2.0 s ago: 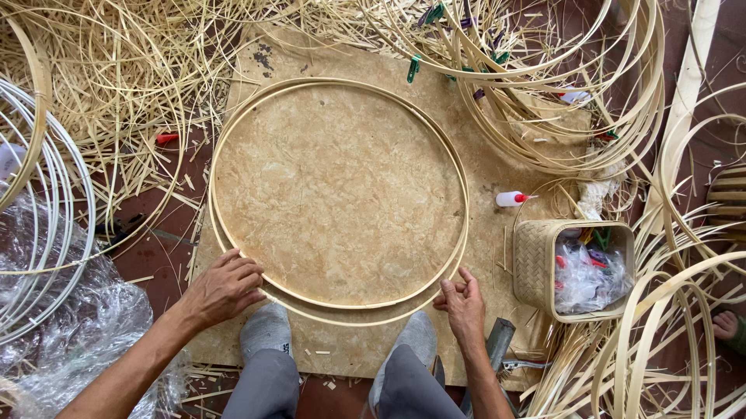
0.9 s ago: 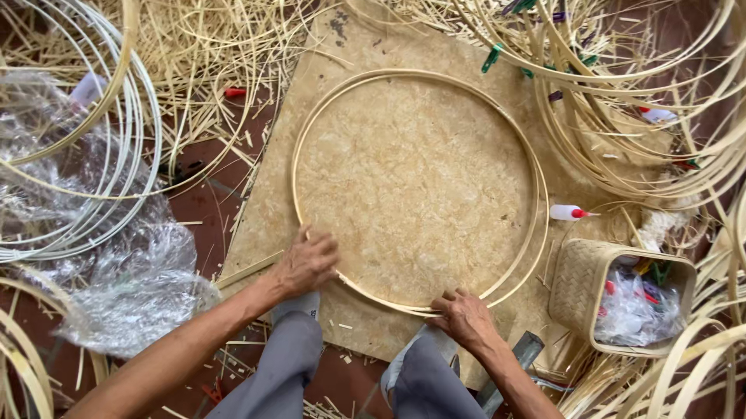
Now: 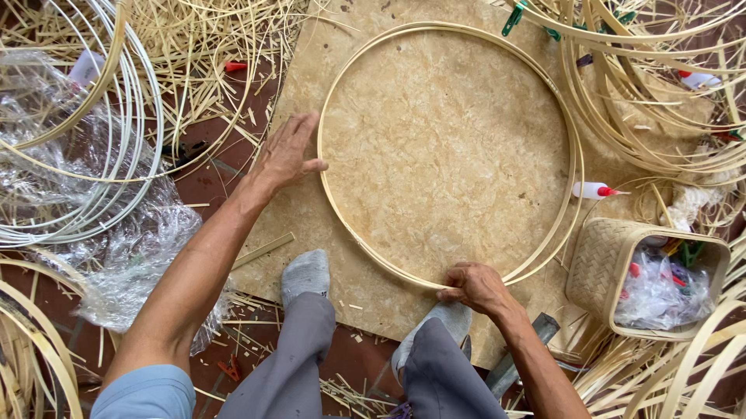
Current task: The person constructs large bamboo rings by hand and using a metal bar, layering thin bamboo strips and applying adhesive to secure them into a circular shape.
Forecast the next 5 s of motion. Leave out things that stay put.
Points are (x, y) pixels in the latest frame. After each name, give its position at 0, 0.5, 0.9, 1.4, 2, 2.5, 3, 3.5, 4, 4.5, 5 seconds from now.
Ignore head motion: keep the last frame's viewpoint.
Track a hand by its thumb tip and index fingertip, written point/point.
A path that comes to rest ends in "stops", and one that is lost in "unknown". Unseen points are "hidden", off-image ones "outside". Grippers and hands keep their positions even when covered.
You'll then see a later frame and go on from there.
large bamboo hoop: (451, 155) (439, 162) (453, 162) (449, 164) (437, 157) (439, 175) (437, 176) (430, 166) (434, 166) (429, 173) (423, 148)
large bamboo hoop: (446, 158) (438, 167) (448, 164) (446, 167) (434, 160) (435, 181) (430, 183) (421, 172) (425, 171) (421, 180) (421, 151)
left hand: (326, 168)/(316, 119) (301, 168)/(302, 137) (307, 159)/(328, 151) (320, 159)/(313, 157) (392, 277)/(388, 273) (371, 52)/(387, 39) (410, 61)/(417, 56) (402, 65)/(417, 62) (400, 60)/(412, 57) (402, 66)/(410, 64) (403, 72)/(424, 57)
right hand: (439, 298)/(451, 293) (441, 302)/(450, 293) (453, 303)/(443, 293) (439, 304)/(442, 297) (428, 294)/(444, 284) (545, 264)/(572, 243) (537, 259)/(560, 237) (523, 248)/(557, 232) (538, 251)/(562, 236) (552, 249)/(567, 223) (551, 240)/(561, 222)

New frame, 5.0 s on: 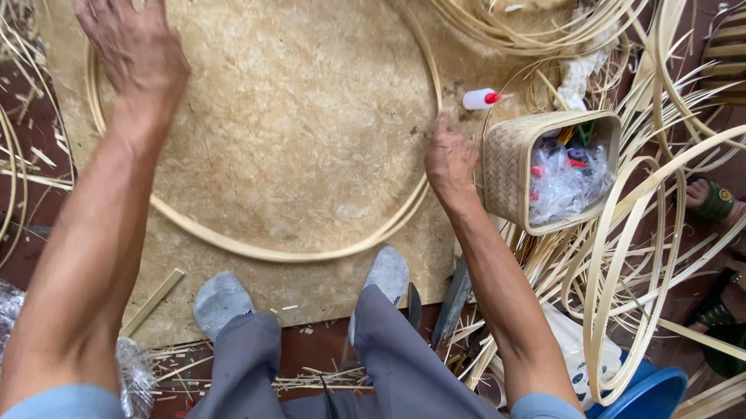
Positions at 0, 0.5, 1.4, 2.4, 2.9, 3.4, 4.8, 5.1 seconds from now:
large bamboo hoop: (265, 99) (262, 87) (230, 104) (234, 89) (266, 76) (272, 86) (264, 73) (269, 79)
large bamboo hoop: (267, 102) (266, 90) (234, 107) (236, 92) (268, 78) (273, 88) (265, 75) (271, 82)
left hand: (151, 28)/outside (324, 252)/(319, 238) (307, 261)/(306, 258) (294, 253)/(282, 254) (216, 235)/(200, 221) (283, 252)/(271, 242) (284, 243)/(273, 234) (204, 219)/(197, 213)
right hand: (441, 139)/(445, 115) (406, 162)/(416, 147) (382, 215)/(386, 185) (342, 230)/(353, 220) (347, 231)/(360, 221) (344, 231)/(359, 216) (339, 229)/(346, 215) (340, 229)/(351, 218)

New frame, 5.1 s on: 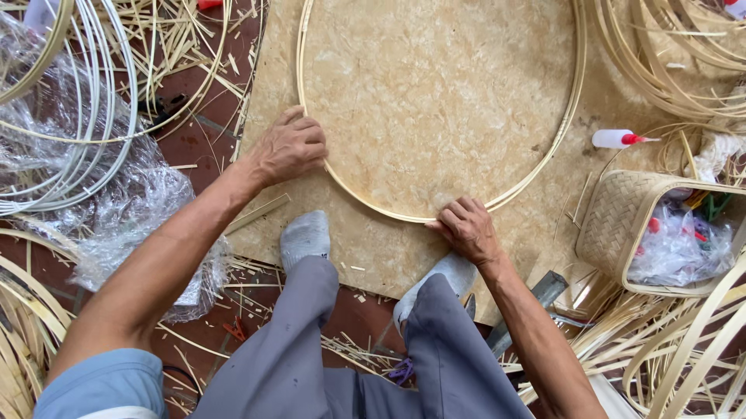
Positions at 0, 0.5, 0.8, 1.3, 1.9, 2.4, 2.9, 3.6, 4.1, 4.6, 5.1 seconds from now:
large bamboo hoop: (441, 70) (403, 75) (393, 82) (410, 94) (419, 130) (422, 115) (414, 112) (417, 115) (414, 98) (405, 110) (407, 109)
large bamboo hoop: (441, 72) (403, 78) (393, 85) (409, 96) (418, 132) (421, 117) (415, 114) (417, 117) (414, 100) (406, 112) (408, 112)
left hand: (323, 160)/(320, 153) (294, 172)/(292, 163) (309, 196)/(305, 184) (393, 250)/(388, 240) (342, 21)/(340, 10) outside outside unknown
right hand: (428, 223)/(443, 218) (448, 221)/(460, 215) (462, 231)/(481, 217) (528, 199)/(561, 179) (576, 158)/(581, 120) (575, 151)/(587, 111) (565, 147)/(567, 114) (574, 132)/(577, 113) (554, 162)/(571, 147) (559, 159)/(567, 151) (565, 159)/(565, 155)

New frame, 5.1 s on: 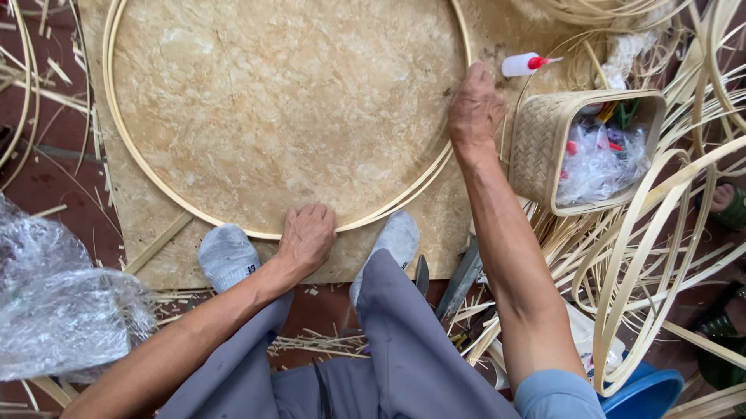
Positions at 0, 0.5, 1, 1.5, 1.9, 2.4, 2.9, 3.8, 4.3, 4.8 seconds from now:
large bamboo hoop: (288, 68) (286, 58) (278, 58) (268, 56) (267, 58) (265, 62) (263, 59) (263, 60) (260, 63) (251, 67)
large bamboo hoop: (289, 70) (287, 61) (279, 60) (270, 59) (268, 60) (266, 65) (263, 62) (263, 63) (260, 66) (251, 70)
left hand: (329, 237)/(330, 225) (326, 227)/(323, 222) (327, 222)/(327, 219) (334, 227)/(325, 223) (329, 221)/(335, 217) (357, 210)/(358, 203) (370, 204)/(371, 195) (368, 202)/(370, 195) (368, 203)/(372, 195) (328, 221)/(331, 215)
right hand: (472, 80)/(471, 75) (470, 95)/(479, 68) (440, 141)/(449, 129) (435, 134)/(448, 124) (434, 133)/(461, 105) (430, 136)/(455, 107) (424, 136)/(452, 106) (423, 135)/(446, 95) (424, 129)/(444, 91) (415, 131)/(436, 93)

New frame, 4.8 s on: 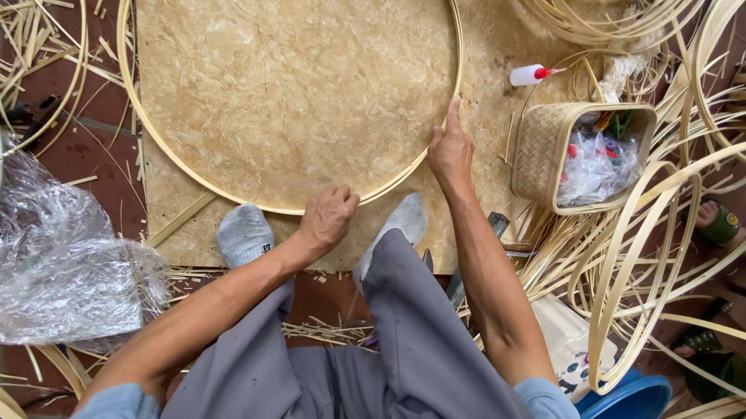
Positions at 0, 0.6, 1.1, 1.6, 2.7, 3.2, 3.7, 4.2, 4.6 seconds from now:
left hand: (347, 209)/(350, 203) (324, 219)/(325, 212) (324, 219)/(320, 214) (323, 216)/(317, 213) (324, 214)/(319, 212) (323, 211)/(319, 209) (325, 208)/(318, 208) (338, 201)/(331, 202) (332, 203)/(327, 199)
right hand: (435, 130)/(457, 96) (415, 174)/(435, 144) (369, 211)/(375, 196) (366, 203)/(376, 194) (397, 193)/(401, 181) (389, 186)/(404, 177) (384, 186)/(394, 177) (379, 182)/(385, 177) (381, 184)/(384, 174)

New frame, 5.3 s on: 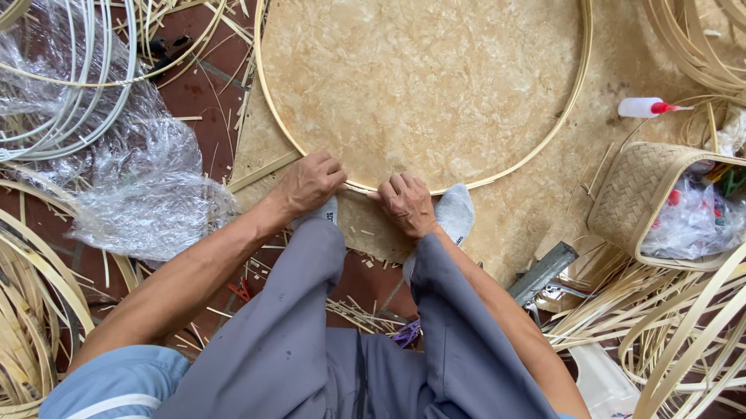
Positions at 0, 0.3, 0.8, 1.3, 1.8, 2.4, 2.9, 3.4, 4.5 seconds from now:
large bamboo hoop: (422, 41) (417, 37) (409, 40) stops
large bamboo hoop: (422, 43) (417, 40) (410, 42) stops
left hand: (340, 185)/(335, 180) (345, 182)/(337, 177) (343, 178)/(338, 172) (347, 175)/(337, 172) (337, 168)/(326, 164) (338, 167)/(330, 162) (360, 172)/(349, 173) (360, 173)/(349, 174) (355, 173)/(351, 168)
right hand: (371, 195)/(387, 191) (370, 194)/(387, 191) (368, 187)/(384, 187) (371, 182)/(389, 182) (372, 180)/(389, 182) (374, 181)/(391, 184) (397, 186)/(406, 184) stops

